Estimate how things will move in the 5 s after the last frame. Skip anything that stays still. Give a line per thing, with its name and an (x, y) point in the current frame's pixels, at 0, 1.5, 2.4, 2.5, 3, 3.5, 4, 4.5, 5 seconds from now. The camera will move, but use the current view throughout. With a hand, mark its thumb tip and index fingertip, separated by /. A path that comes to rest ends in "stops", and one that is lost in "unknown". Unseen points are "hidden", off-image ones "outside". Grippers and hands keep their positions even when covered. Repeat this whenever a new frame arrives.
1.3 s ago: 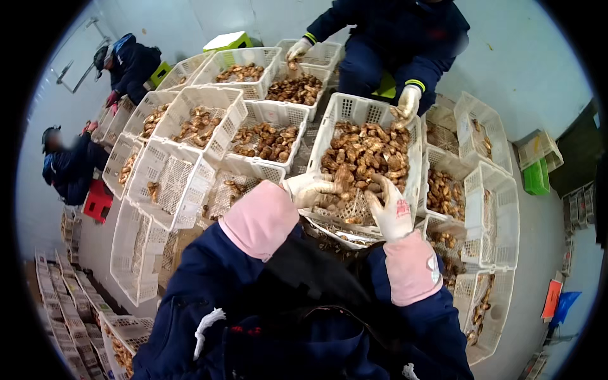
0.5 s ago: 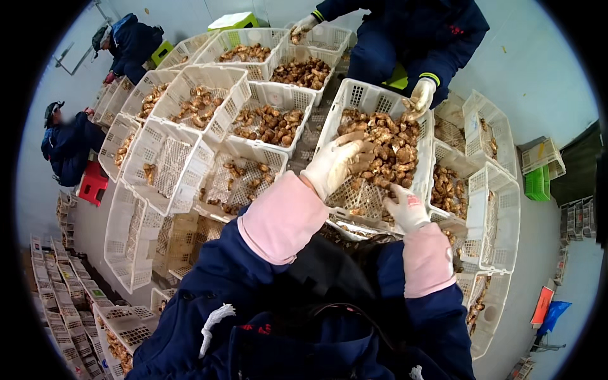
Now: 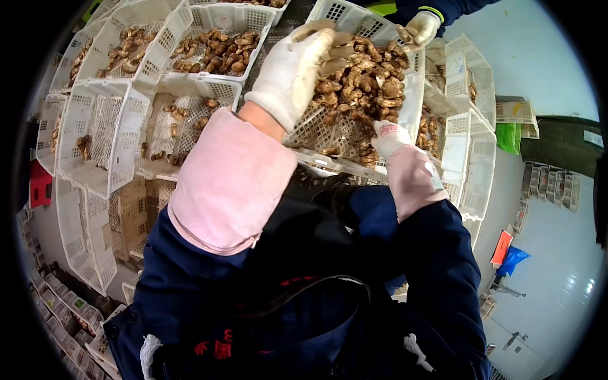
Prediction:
white work glove with green cuff: (390, 139) (406, 134) (434, 267) (425, 278) (385, 276) (382, 272) (418, 249) (372, 144) (396, 124)
thick brown mushroom: (369, 128) (386, 101) (431, 252) (418, 268) (383, 265) hidden hidden hidden hidden
left hand: (330, 33)/(337, 27) (375, 87)/(375, 76) (356, 74)/(356, 74) (351, 73)/(351, 73) (347, 88)/(341, 83) (353, 111)/(342, 100) (384, 99)/(373, 85) (383, 86)/(387, 81) (369, 92)/(364, 81)
right hand: (374, 140)/(376, 125) (377, 114)/(393, 87) (429, 252)/(441, 243) (421, 266)/(438, 259) (379, 270)/(387, 265) (377, 265)/(388, 257) (410, 242)/(414, 235) (361, 155)/(355, 132) (366, 109)/(369, 98)

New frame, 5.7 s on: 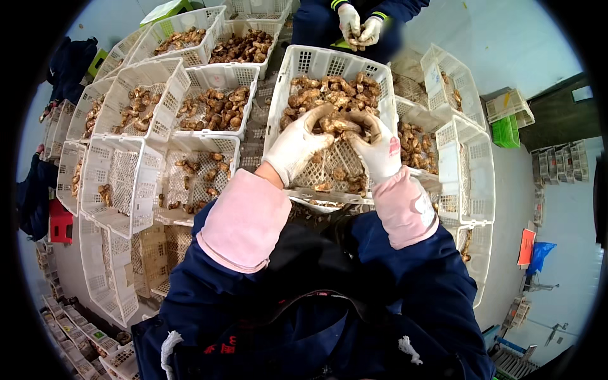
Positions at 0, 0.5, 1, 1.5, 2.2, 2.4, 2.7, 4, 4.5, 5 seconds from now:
white work glove with green cuff: (378, 150) (354, 163) (335, 164) (348, 172) (340, 174) (338, 177) (345, 144) (373, 174) (364, 178) (361, 178)
brown mushroom: (338, 124) (310, 155) (223, 91) hidden hidden hidden hidden hidden hidden hidden
dark-capped brown mushroom: hidden hidden hidden hidden hidden hidden (313, 143) (299, 109) (284, 109) (290, 114)
left hand: (336, 139)/(333, 109) (314, 157)/(313, 152) (215, 73)/(227, 72) (309, 127)/(309, 118) (292, 103)/(298, 95) (285, 102)/(293, 95) (291, 104)/(293, 98) (318, 107)/(319, 108) (281, 95)/(290, 93) (288, 99)/(293, 96)
right hand: (350, 135)/(349, 116) (324, 163)/(325, 153) (314, 170)/(314, 153) (331, 185)/(330, 164) (331, 188)/(322, 179) (331, 190)/(323, 182) (314, 146)/(317, 128) (372, 187)/(370, 182) (364, 190)/(364, 182) (364, 184)/(362, 180)

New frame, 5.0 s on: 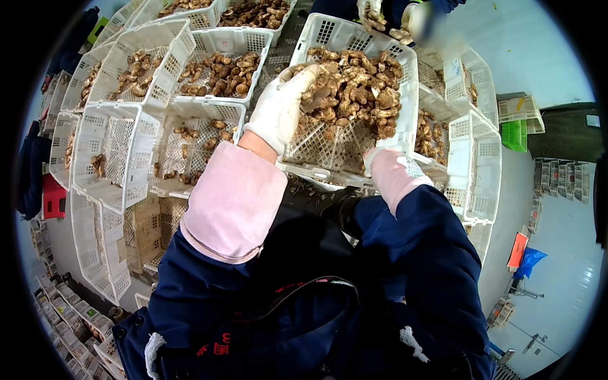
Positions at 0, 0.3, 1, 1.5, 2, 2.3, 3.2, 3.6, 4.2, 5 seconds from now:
white work glove with green cuff: (371, 161) (371, 161) (367, 158) (360, 144) (460, 231) (434, 302) (387, 285) (435, 277) (355, 225) (266, 159)
dark-capped brown mushroom: (313, 85) (317, 83) (309, 88) (310, 88) (464, 189) hidden hidden hidden hidden hidden
small brown mushroom: hidden hidden hidden (339, 136) (461, 205) (441, 284) hidden hidden hidden hidden
left hand: (314, 68)/(318, 66) (320, 70)/(323, 66) (313, 74)/(316, 70) (311, 74)/(315, 70) (469, 186)/(473, 171) (473, 290)/(469, 261) (475, 235)/(472, 224) (475, 243)/(472, 224) (339, 169)/(326, 152) (222, 123)/(225, 123)
right hand: (374, 167)/(372, 162) (373, 171)/(374, 164) (362, 171)/(368, 157) (338, 146)/(346, 134) (473, 201)/(467, 186) (447, 288)/(447, 275) (383, 276)/(393, 269) (455, 270)/(447, 254) (377, 194)/(341, 167) (279, 116)/(226, 132)

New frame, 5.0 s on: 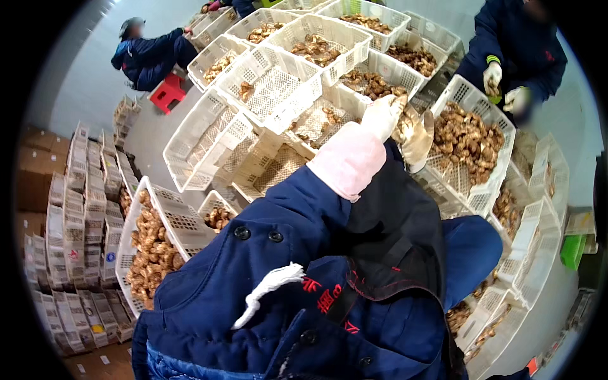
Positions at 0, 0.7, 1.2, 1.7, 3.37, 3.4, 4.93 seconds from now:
right hand: (431, 115)/(407, 103) (464, 168)/(436, 142) (467, 185)/(439, 157) (466, 190)/(439, 162) (426, 123)/(399, 110) (428, 124)/(400, 109) (431, 122)/(404, 108)

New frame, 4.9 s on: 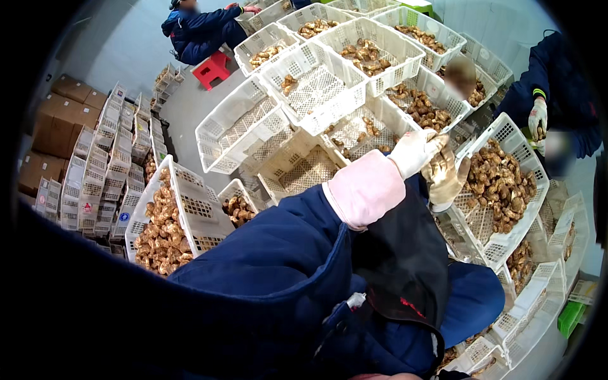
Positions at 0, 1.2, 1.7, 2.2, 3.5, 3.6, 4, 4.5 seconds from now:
white work glove with green cuff: (445, 177) (438, 178) (444, 182) (449, 181) (464, 227) (460, 226) (464, 222) (457, 222)
left hand: (443, 138)/(438, 144) (434, 134)/(432, 144) (441, 135)/(438, 141) (442, 133)/(445, 142) (467, 181)/(465, 200) (465, 183)/(463, 202) (464, 181)/(465, 199) (462, 186)/(463, 200)

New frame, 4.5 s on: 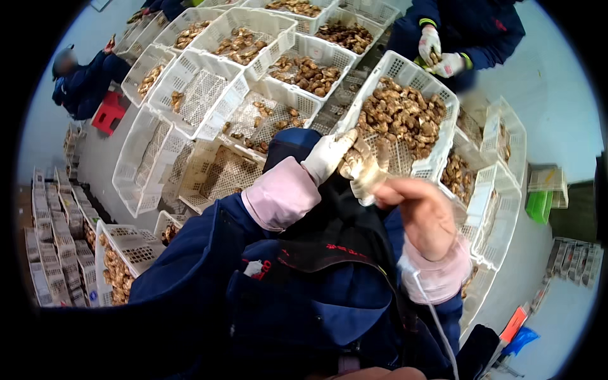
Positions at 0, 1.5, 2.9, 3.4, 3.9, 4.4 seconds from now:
white work glove with green cuff: (366, 169) (367, 172) (368, 155) (349, 169) (388, 154) (412, 144)
left hand: (358, 136)/(365, 148) (360, 141)/(366, 149) (354, 140)/(360, 149) (340, 120)/(350, 135) (359, 101)/(373, 108) (393, 111)/(386, 107)
right hand: (429, 215)/(385, 193) (274, 291)/(253, 258) (312, 210)/(307, 206) (497, 379)/outside (397, 195)/(414, 155) (422, 138)/(419, 131)

